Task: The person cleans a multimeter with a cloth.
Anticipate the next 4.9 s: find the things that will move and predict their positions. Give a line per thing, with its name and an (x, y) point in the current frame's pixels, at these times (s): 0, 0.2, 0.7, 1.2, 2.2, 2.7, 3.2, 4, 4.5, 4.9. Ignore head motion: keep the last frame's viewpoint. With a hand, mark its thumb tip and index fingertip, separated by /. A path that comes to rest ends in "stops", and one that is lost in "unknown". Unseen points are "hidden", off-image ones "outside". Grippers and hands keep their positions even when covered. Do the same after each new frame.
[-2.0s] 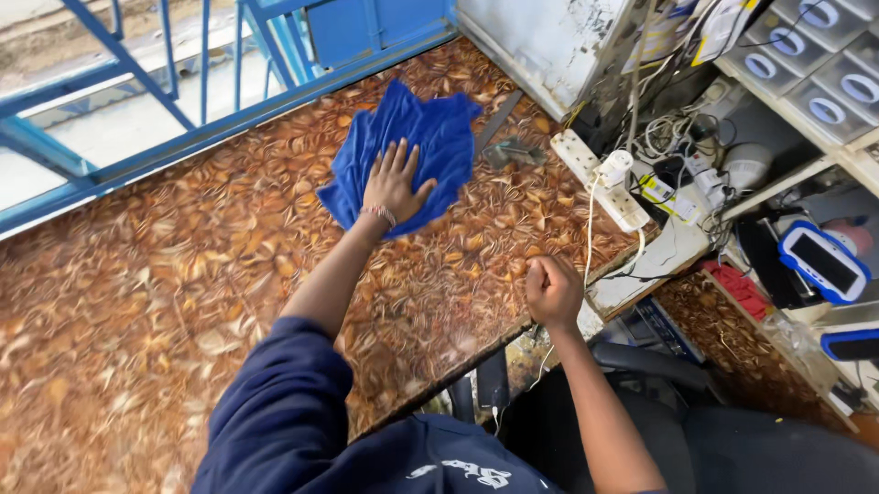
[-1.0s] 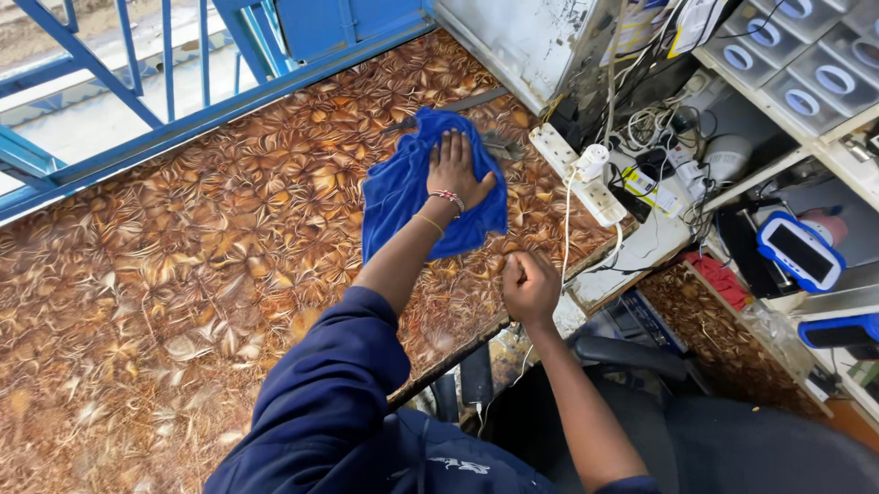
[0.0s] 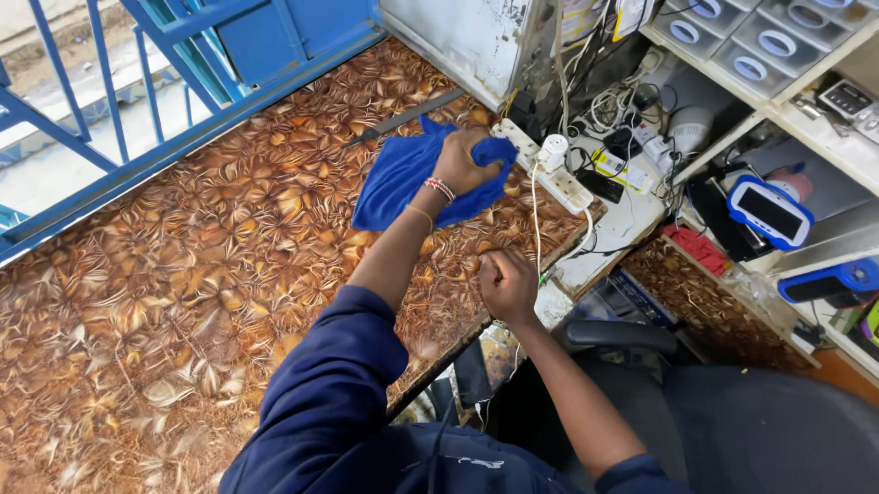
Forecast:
blue cloth: (426, 176) (435, 177) (425, 176) (399, 245) (415, 271) (467, 237) (470, 190) (507, 224) (403, 231) (405, 195)
white power strip with plug: (543, 166) (543, 166) (543, 166) (543, 166) (538, 165) (535, 202) (550, 186) (555, 169) (533, 182) (537, 176)
left hand: (499, 166)/(494, 150) (498, 140)/(490, 139) (449, 164)/(439, 135) (431, 264)/(416, 225) (473, 288)/(448, 247) (550, 223)/(515, 189) (527, 150)/(483, 124) (558, 267)/(576, 248) (421, 224)/(391, 195) (464, 160)/(426, 137)
right hand: (485, 258)/(481, 262) (484, 260)/(479, 262) (484, 258)/(481, 260) (484, 262)/(484, 271) (548, 200)/(569, 181) (571, 236)/(572, 202) (584, 220)/(570, 198) (579, 206)/(578, 188) (569, 220)/(570, 197) (567, 210)/(564, 187)

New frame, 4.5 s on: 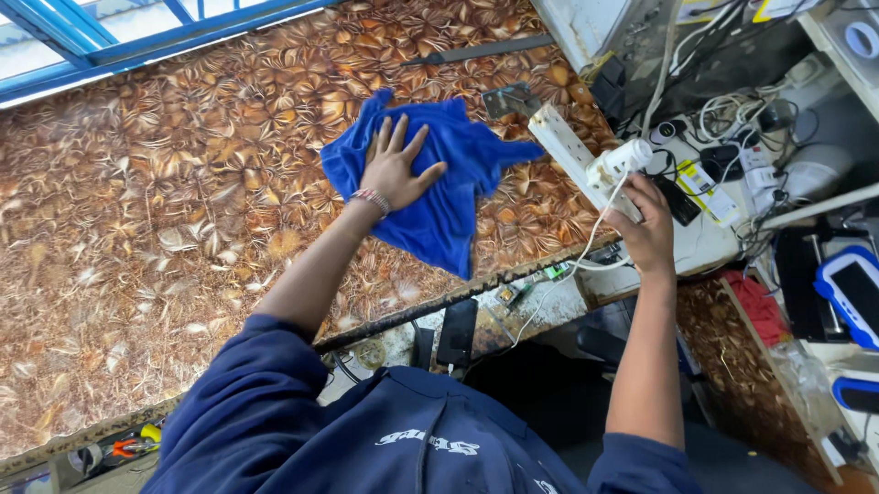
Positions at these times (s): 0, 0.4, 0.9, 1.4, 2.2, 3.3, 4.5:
blue cloth: (426, 172) (446, 136) (445, 153) (443, 152) (409, 231) (447, 220) (318, 299)
left hand: (445, 169)/(427, 130) (520, 117)/(489, 79) (517, 169)/(494, 121) (507, 151)/(489, 90) (427, 225)/(430, 198) (46, 438)/(76, 437) (121, 405)/(138, 383)
right hand: (606, 220)/(619, 195) (607, 207)/(616, 181) (601, 213)/(614, 192) (601, 204)/(622, 181) (557, 184)/(569, 176) (443, 253)/(476, 197) (349, 316)/(351, 252)

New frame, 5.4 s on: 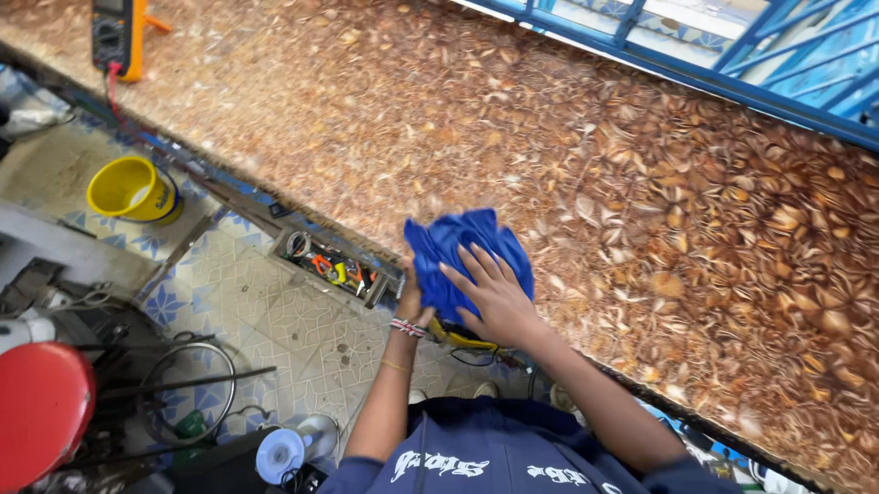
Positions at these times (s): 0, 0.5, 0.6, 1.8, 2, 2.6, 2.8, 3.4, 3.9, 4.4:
blue cloth: (470, 263) (710, 394) (800, 396) (459, 274) (442, 251) (176, 132) (153, 133) outside outside outside
orange and black multimeter: (118, 36) (118, 36) (118, 36) (118, 36) (118, 36) (118, 36) (118, 36) (107, 21) (116, 29) (131, 55)
left hand: (408, 254)/(440, 245) (356, 237)/(375, 225) (359, 232)/(380, 217) (367, 277)/(388, 284) (313, 324)/(325, 323) (183, 312)/(194, 306) (117, 274)/(130, 270) (93, 43)/outside (91, 44)/(85, 0) (110, 55)/(109, 22)
right hand: (461, 313)/(442, 267) (736, 387)/(778, 372) (797, 346)/(858, 349) (421, 294)/(426, 239) (406, 278)/(420, 221) (161, 147)/(130, 123) (123, 131)/(115, 127) outside outside (97, 8)/outside

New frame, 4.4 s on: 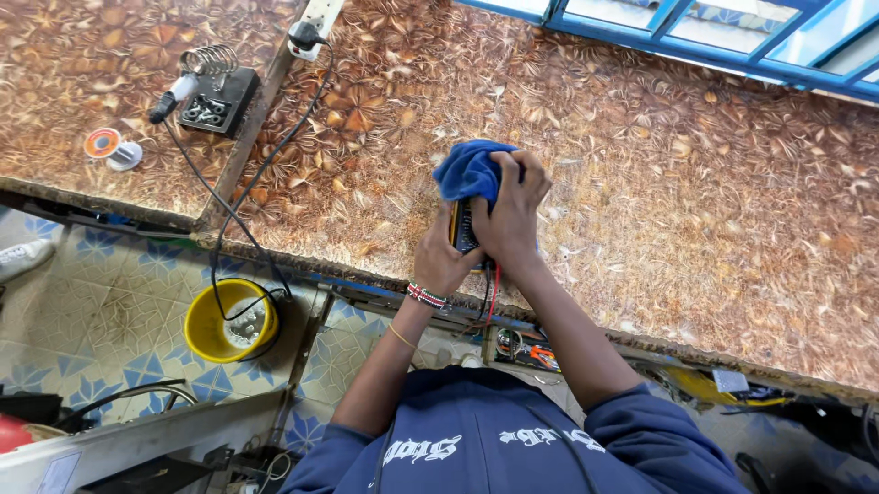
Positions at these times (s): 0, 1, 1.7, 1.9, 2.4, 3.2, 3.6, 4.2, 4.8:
blue cloth: (474, 172) (477, 219) (458, 241) (433, 248) (424, 273) (490, 222) (449, 265) (491, 241) (476, 296)
orange and black multimeter: (466, 226) (466, 274) (439, 302) (419, 301) (416, 222) (454, 255) (415, 246) (453, 249) (410, 239)
left hand: (485, 244)/(454, 198) (459, 246)/(462, 220) (417, 254)/(440, 244) (392, 250)/(435, 245) (362, 249)/(416, 220) (453, 279)/(447, 234) (411, 277)/(402, 228) (441, 279)/(432, 236) (384, 259)/(396, 223)
right hand: (477, 195)/(492, 157) (476, 260)/(509, 201) (436, 295)/(417, 246) (450, 329)/(419, 300) (448, 308)/(433, 282) (491, 214)/(485, 168) (442, 304)/(435, 266) (482, 245)/(478, 229) (474, 285)/(470, 286)

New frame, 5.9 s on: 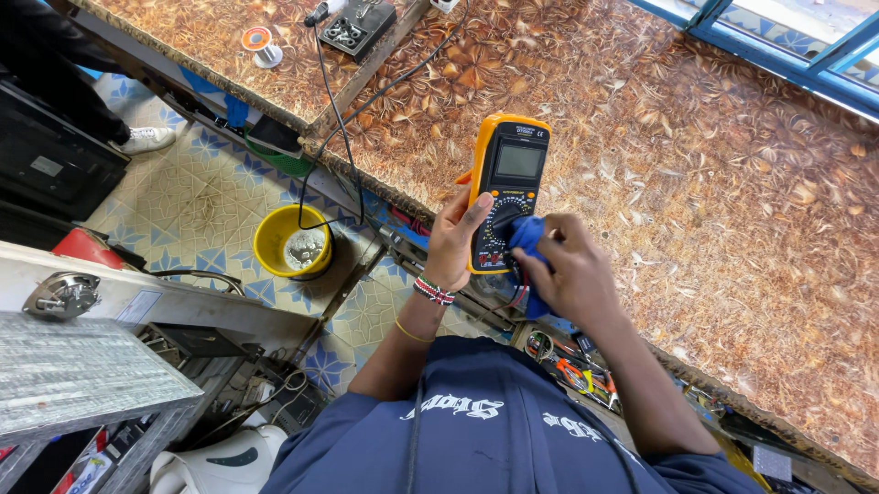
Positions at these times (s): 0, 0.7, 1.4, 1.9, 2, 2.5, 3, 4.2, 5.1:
blue cloth: (533, 254) (544, 261) (564, 250) (535, 250) (534, 249) (523, 246) (593, 202) (604, 213) (516, 256)
orange and black multimeter: (505, 193) (512, 200) (512, 202) (520, 202) (516, 200) (514, 200) (528, 217) (514, 200) (498, 182)
left hand: (478, 199)/(483, 176) (504, 204)/(505, 174) (495, 201)/(499, 176) (503, 207)/(503, 180) (498, 204)/(499, 178) (488, 204)/(491, 182) (511, 213)/(527, 203) (472, 194)/(517, 176) (455, 178)/(498, 156)
right hand: (518, 258)/(533, 254) (538, 243)/(541, 229) (562, 216)/(578, 197) (524, 241)/(543, 238) (524, 233)/(541, 228) (510, 247)/(519, 235) (624, 200)/(623, 173) (662, 189)/(658, 166) (526, 272)/(498, 258)

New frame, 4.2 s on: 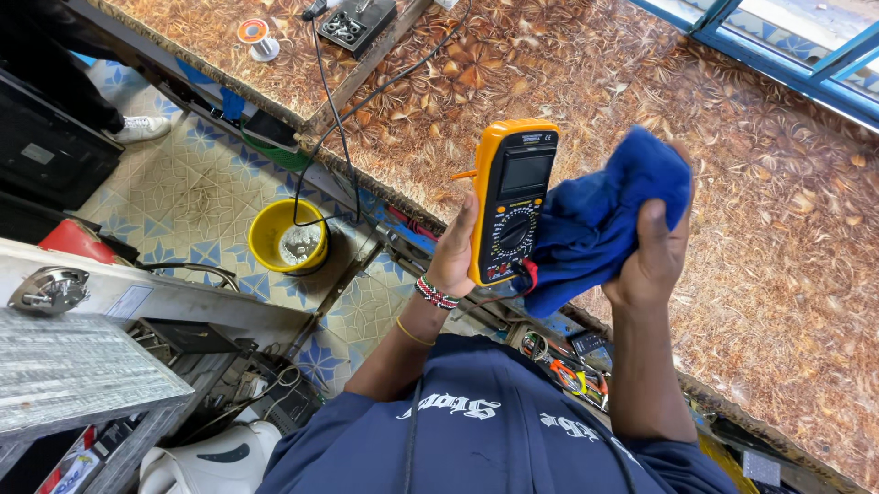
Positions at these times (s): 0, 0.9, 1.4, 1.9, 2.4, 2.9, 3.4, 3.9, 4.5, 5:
blue cloth: (604, 220) (514, 260) (531, 248) (533, 263) (532, 279) (544, 264) (537, 264) (542, 277) (537, 271) (537, 265)
orange and black multimeter: (512, 203) (497, 185) (495, 190) (470, 183) (459, 180) (469, 187) (466, 188) (466, 188) (490, 201) (470, 194)
left hand: (470, 196)/(516, 179) (453, 180)/(497, 158) (449, 179)/(497, 161) (424, 179)/(487, 162) (411, 182)/(473, 156) (423, 189)/(479, 161) (426, 192)/(472, 163) (419, 184)/(473, 161) (450, 198)/(506, 175) (434, 192)/(469, 161)
right hand: (663, 197)/(660, 173) (524, 277)/(496, 262) (539, 263)/(509, 249) (536, 266)/(519, 240) (536, 275)/(528, 249) (526, 272)/(530, 260) (529, 269)/(521, 253) (547, 254)/(540, 235) (539, 246)/(534, 225) (525, 274)/(524, 248)

